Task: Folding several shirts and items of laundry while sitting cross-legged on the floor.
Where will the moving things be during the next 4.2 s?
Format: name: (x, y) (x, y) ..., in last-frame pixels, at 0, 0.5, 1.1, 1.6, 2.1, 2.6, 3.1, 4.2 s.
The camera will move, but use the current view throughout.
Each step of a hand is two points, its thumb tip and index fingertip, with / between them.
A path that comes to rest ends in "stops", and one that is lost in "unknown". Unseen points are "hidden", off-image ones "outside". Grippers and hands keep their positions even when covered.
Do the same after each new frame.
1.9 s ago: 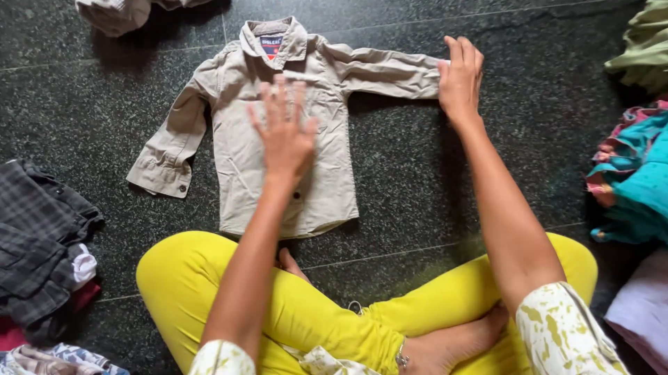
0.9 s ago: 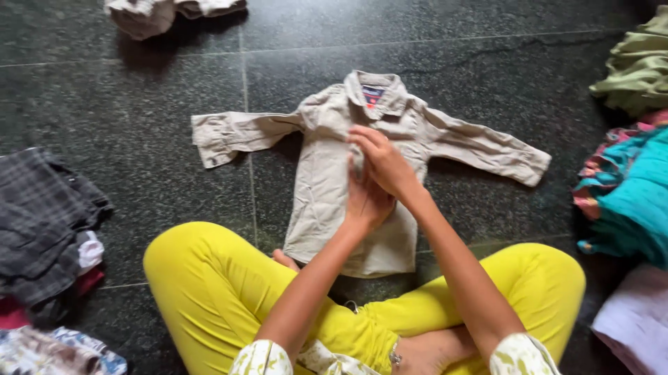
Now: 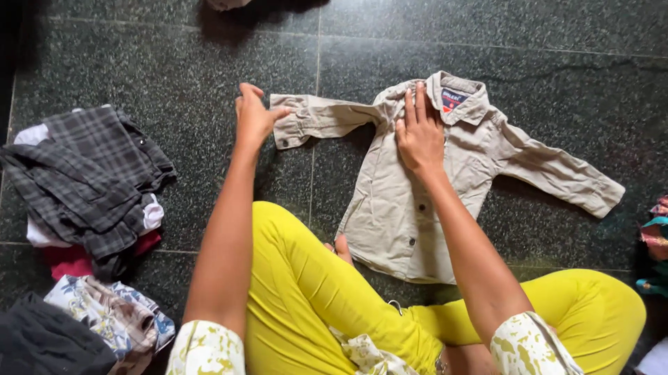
left hand: (290, 116)/(259, 96) (291, 126)/(268, 122) (282, 120)/(272, 118) (259, 92)/(260, 81) (267, 119)/(261, 118) (272, 89)/(260, 89) (266, 97)/(249, 104) (263, 122)/(268, 87)

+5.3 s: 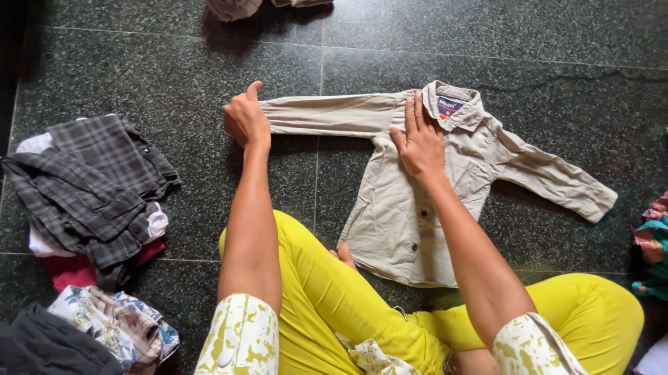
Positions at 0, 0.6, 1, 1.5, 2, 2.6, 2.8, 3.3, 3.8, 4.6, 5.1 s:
left hand: (254, 80)/(255, 98) (261, 87)/(248, 103) (257, 86)/(240, 98) (324, 86)/(317, 56) (370, 128)/(355, 100) (302, 117)/(279, 92) (299, 121)/(277, 95) (302, 119)/(276, 92) (331, 139)/(319, 104) (321, 127)/(316, 98) (328, 128)/(320, 98)
right hand: (391, 128)/(411, 97) (379, 115)/(414, 93) (366, 128)/(412, 94) (378, 122)/(412, 94) (389, 121)/(410, 97) (371, 126)/(409, 95) (368, 128)/(408, 95) (365, 137)/(388, 100) (366, 135)/(358, 107) (363, 143)/(366, 103) (359, 131)/(341, 102)

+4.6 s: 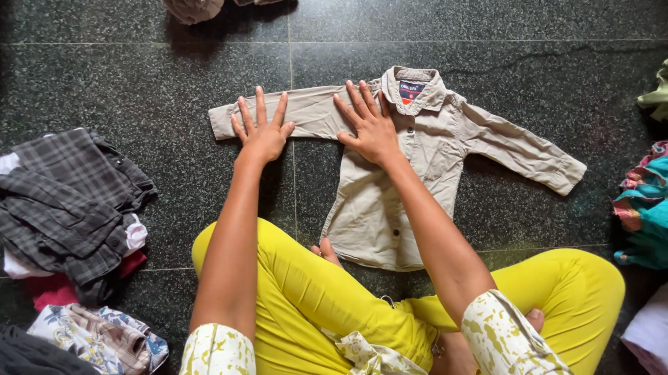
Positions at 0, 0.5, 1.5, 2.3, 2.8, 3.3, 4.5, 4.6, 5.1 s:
left hand: (294, 122)/(286, 93) (301, 123)/(290, 93) (336, 118)/(318, 89) (284, 113)/(264, 88) (284, 112)/(264, 88) (283, 112)/(261, 87) (300, 111)/(276, 86) (295, 109)/(265, 86) (287, 109)/(257, 89)
right hand: (336, 135)/(335, 95) (331, 123)/(311, 96) (321, 125)/(324, 90) (319, 119)/(330, 84) (318, 122)/(345, 81) (316, 130)/(351, 80) (318, 132)/(352, 80) (318, 132)/(351, 81) (337, 128)/(354, 89)

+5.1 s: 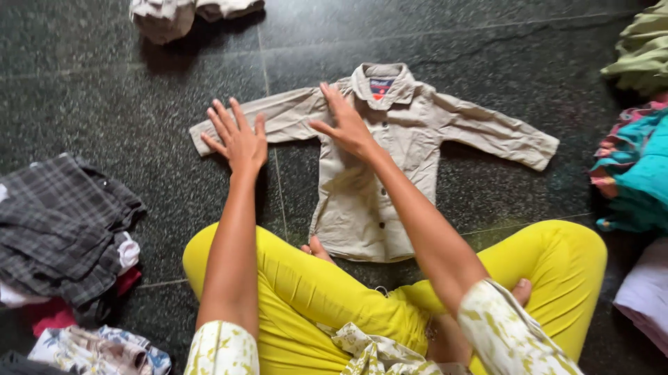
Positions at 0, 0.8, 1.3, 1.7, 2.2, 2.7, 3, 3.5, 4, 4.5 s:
beige button-up child's shirt: (378, 158) (380, 157) (380, 157) (380, 157) (380, 156) (378, 155) (376, 147) (380, 142) (376, 139) (371, 133)
left hand: (261, 115)/(229, 97) (331, 125)/(310, 90) (326, 115)/(303, 81) (311, 113)/(288, 82) (298, 108)/(264, 81) (318, 121)/(296, 88) (312, 120)/(286, 91) (311, 123)/(288, 94) (325, 133)/(316, 112) (371, 199)/(374, 167)
right hand: (311, 129)/(325, 89) (371, 209)/(385, 173) (370, 209)/(384, 175) (371, 209)/(384, 175) (371, 209)/(384, 174) (372, 207)/(384, 172) (377, 201)/(384, 164) (394, 207)/(409, 173) (411, 200)/(418, 184) (394, 196)/(417, 172)

